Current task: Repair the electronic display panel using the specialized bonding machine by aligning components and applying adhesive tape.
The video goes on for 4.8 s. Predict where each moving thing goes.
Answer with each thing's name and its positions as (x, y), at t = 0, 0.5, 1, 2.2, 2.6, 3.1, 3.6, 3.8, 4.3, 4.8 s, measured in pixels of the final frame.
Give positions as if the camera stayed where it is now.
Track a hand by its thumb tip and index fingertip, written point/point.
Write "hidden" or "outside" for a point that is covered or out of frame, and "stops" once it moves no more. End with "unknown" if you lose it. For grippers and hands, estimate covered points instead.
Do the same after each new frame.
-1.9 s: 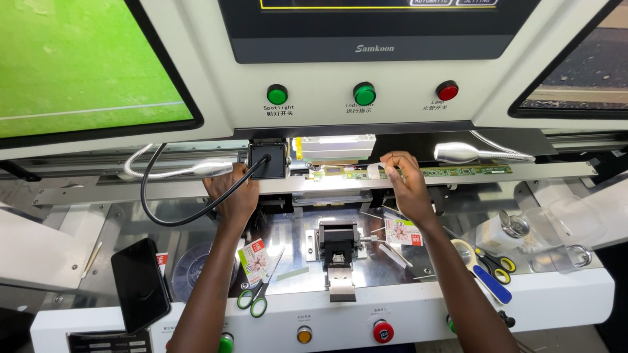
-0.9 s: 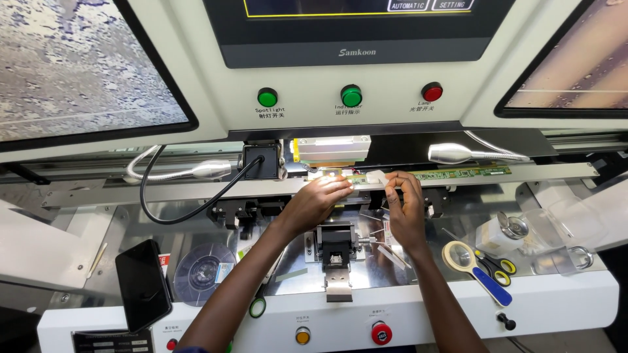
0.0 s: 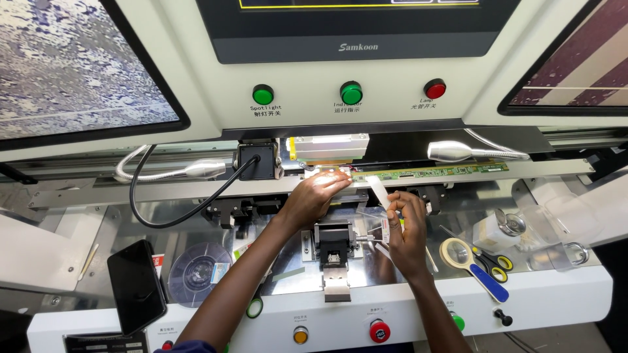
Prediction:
white tape strip: (379, 192) (381, 203) (386, 204) (385, 204) (383, 205) (379, 206) (379, 205) (379, 205) (393, 248) (444, 285)
display panel with long green circuit board: (412, 174) (411, 175) (410, 174) (410, 175) (410, 175) (409, 174) (409, 173) (410, 173) (410, 171) (424, 182)
left hand: (336, 190)/(348, 184) (335, 190)/(348, 184) (331, 191)/(351, 183) (341, 186)/(344, 182) (342, 185)/(345, 181) (343, 184)/(346, 178) (343, 183)/(346, 177) (344, 183)/(347, 177) (336, 185)/(346, 170) (349, 190)/(355, 182)
right hand: (392, 209)/(388, 215) (393, 227)/(392, 233) (402, 236)/(402, 233) (397, 223)/(400, 231) (395, 228)/(397, 235) (393, 236)/(391, 238) (390, 236)/(390, 237) (389, 236)/(389, 236) (388, 239)/(387, 240) (450, 292)/(458, 295)

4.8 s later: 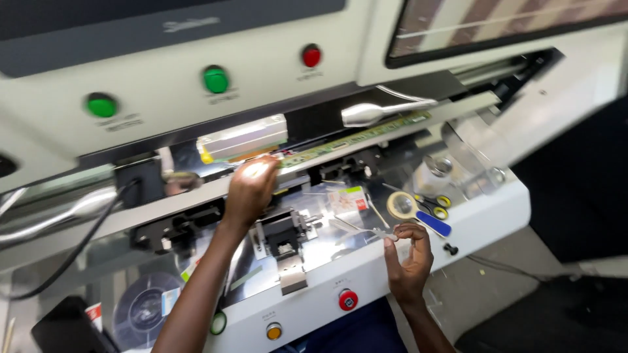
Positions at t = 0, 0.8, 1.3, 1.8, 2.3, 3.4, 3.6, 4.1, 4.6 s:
white tape strip: (385, 234) (487, 227) (492, 229) hidden hidden hidden hidden hidden hidden
display panel with long green circuit board: (348, 142) (332, 148) (328, 157) (328, 157) (328, 157) (328, 157) (328, 157) (347, 163) (352, 160)
left hand: (276, 172)/(280, 162) (244, 201)/(246, 184) (224, 228)/(225, 211) (218, 232)/(218, 213) (223, 233)/(223, 217) (239, 196)/(235, 195) (190, 203)/(188, 212) (165, 216)/(161, 231) (170, 213)/(167, 220)
right hand: (391, 238)/(398, 239) (496, 211)/(500, 212) (491, 213)/(493, 211) (488, 212)/(506, 208) (467, 241)/(468, 213) (323, 164)/(321, 152) (385, 178)/(399, 159) (414, 162)/(421, 152) (407, 137)/(401, 123)

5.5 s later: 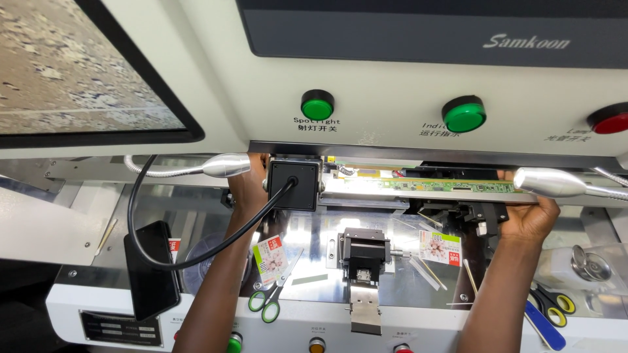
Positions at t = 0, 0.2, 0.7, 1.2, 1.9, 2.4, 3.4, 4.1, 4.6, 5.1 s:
left hand: (265, 164)/(254, 176) (263, 161)/(256, 173) (303, 184)/(309, 181) (345, 186)/(337, 176) (340, 185)/(336, 179) (352, 182)/(350, 173) (338, 181)/(342, 172) (338, 186)/(341, 180) (336, 188)/(338, 176) (346, 194)/(362, 181)

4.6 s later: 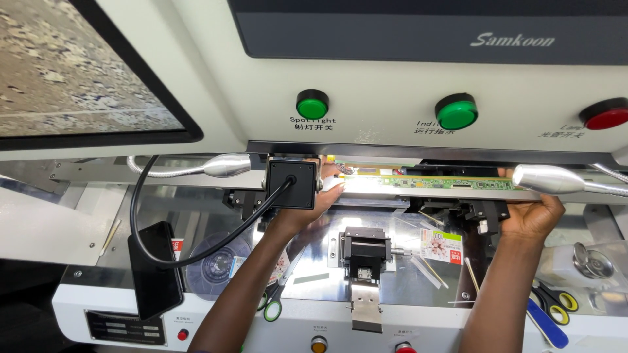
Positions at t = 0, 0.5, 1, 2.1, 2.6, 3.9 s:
display panel with long green circuit board: (448, 183) (447, 184) (447, 184) (469, 175) (472, 167) (466, 164)
wooden cotton swab: (472, 275) (472, 275) (472, 275) (472, 275) (506, 251) (606, 249)
left hand: (339, 186)/(341, 175) (349, 192)/(365, 179) (344, 185)/(335, 182) (347, 184)/(348, 172) (359, 173)/(361, 161) (357, 174)/(358, 160)
right hand: (534, 187)/(531, 170) (533, 186)/(531, 171) (534, 187)/(533, 170) (550, 216)/(550, 214) (505, 254)/(506, 259) (607, 258)/(603, 249)

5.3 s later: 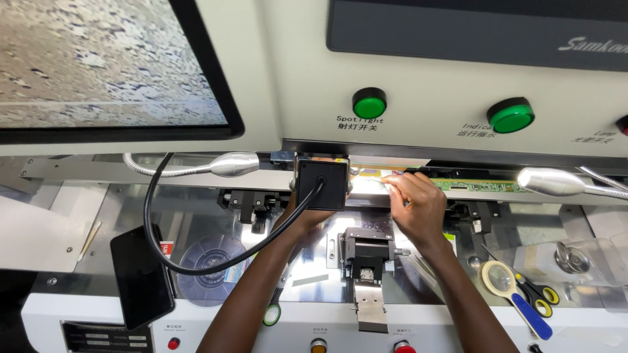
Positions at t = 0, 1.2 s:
left hand: (330, 160)/(337, 166) (327, 159)/(325, 170)

